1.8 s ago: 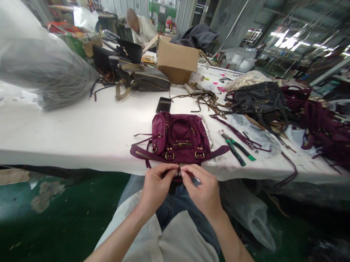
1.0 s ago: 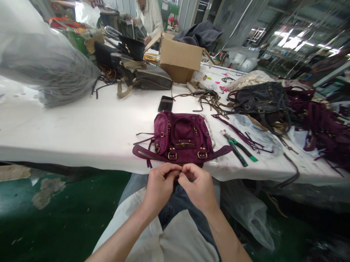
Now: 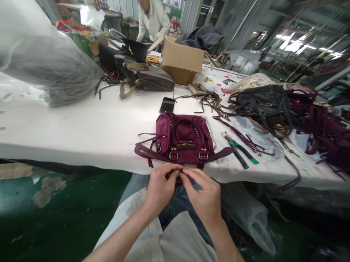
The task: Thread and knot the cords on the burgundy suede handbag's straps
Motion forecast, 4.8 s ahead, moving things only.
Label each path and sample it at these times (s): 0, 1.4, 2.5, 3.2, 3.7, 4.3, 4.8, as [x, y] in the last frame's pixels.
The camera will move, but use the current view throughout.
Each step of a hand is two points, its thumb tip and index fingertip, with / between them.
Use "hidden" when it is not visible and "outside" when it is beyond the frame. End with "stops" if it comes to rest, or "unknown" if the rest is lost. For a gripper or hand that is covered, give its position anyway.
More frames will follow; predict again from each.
right hand: [186, 174]/[181, 173] [182, 174]/[182, 175] [182, 175]/[181, 177] [189, 174]/[183, 168] [189, 175]/[182, 171] [190, 169]/[184, 163] [188, 171]/[182, 166]

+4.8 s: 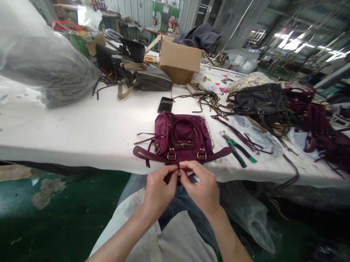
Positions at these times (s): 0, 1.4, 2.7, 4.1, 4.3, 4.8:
burgundy suede cord: [179, 170] [174, 189] [171, 188] [170, 199] [167, 197] [169, 193]
left hand: [176, 172]/[180, 169] [177, 181]/[177, 187] [172, 192]/[168, 206] [170, 190]/[184, 202] [167, 186]/[181, 197] [171, 196]/[177, 202]
right hand: [185, 171]/[180, 166] [176, 172]/[173, 166] [175, 172]/[172, 170] [176, 173]/[170, 172] stops

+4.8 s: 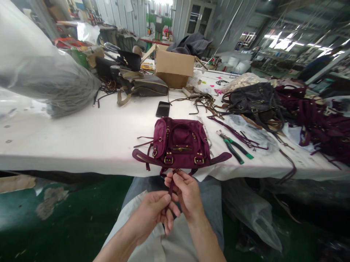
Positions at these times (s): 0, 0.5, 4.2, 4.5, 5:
burgundy suede cord: [171, 192] [170, 192] [168, 165] stops
burgundy suede cord: hidden hidden [275, 137] [293, 133] [187, 172]
left hand: [172, 194]/[178, 200] [174, 197]/[175, 206] [177, 183]/[174, 171] [180, 184]/[173, 169] [176, 182]/[169, 167]
right hand: [174, 174]/[171, 173] [173, 173]/[172, 172] [288, 114]/[293, 114] [316, 109]/[323, 109] [193, 175]/[189, 171]

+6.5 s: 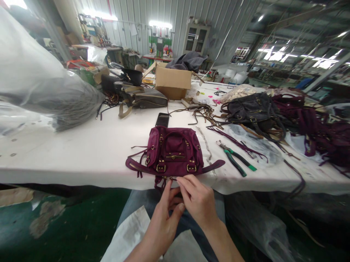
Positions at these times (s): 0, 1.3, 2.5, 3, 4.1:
burgundy suede cord: [175, 179] [174, 178] [172, 181] [173, 182] [176, 200]
left hand: [180, 202]/[171, 179] [174, 202]/[167, 179] [171, 199]/[166, 179] [172, 183]/[173, 183] [177, 206]/[177, 219]
right hand: [183, 183]/[176, 180] [178, 180]/[176, 180] [178, 181]/[174, 179] [178, 182]/[174, 179] [171, 184]/[167, 189]

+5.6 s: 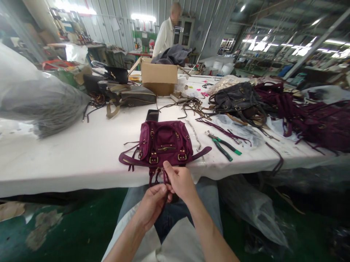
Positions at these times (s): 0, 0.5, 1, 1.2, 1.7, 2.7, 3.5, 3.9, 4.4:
burgundy suede cord: [166, 185] [166, 183] [166, 187] [168, 191] [167, 187] [164, 189] [163, 180] [160, 181] [159, 179]
left hand: [167, 186]/[173, 190] [167, 183]/[172, 189] [166, 185]/[171, 191] [167, 187]/[173, 194] [168, 188]/[173, 191] [165, 194]/[169, 196] [164, 196]/[172, 191] [161, 199]/[168, 191] [158, 198]/[164, 187]
right hand: [165, 162]/[165, 179] [165, 159]/[165, 175] [162, 169]/[161, 177] [162, 171]/[160, 175] [161, 170]/[161, 171] [170, 218]/[160, 211] [166, 194]/[163, 193] [163, 187]/[158, 179] [162, 184]/[158, 185]

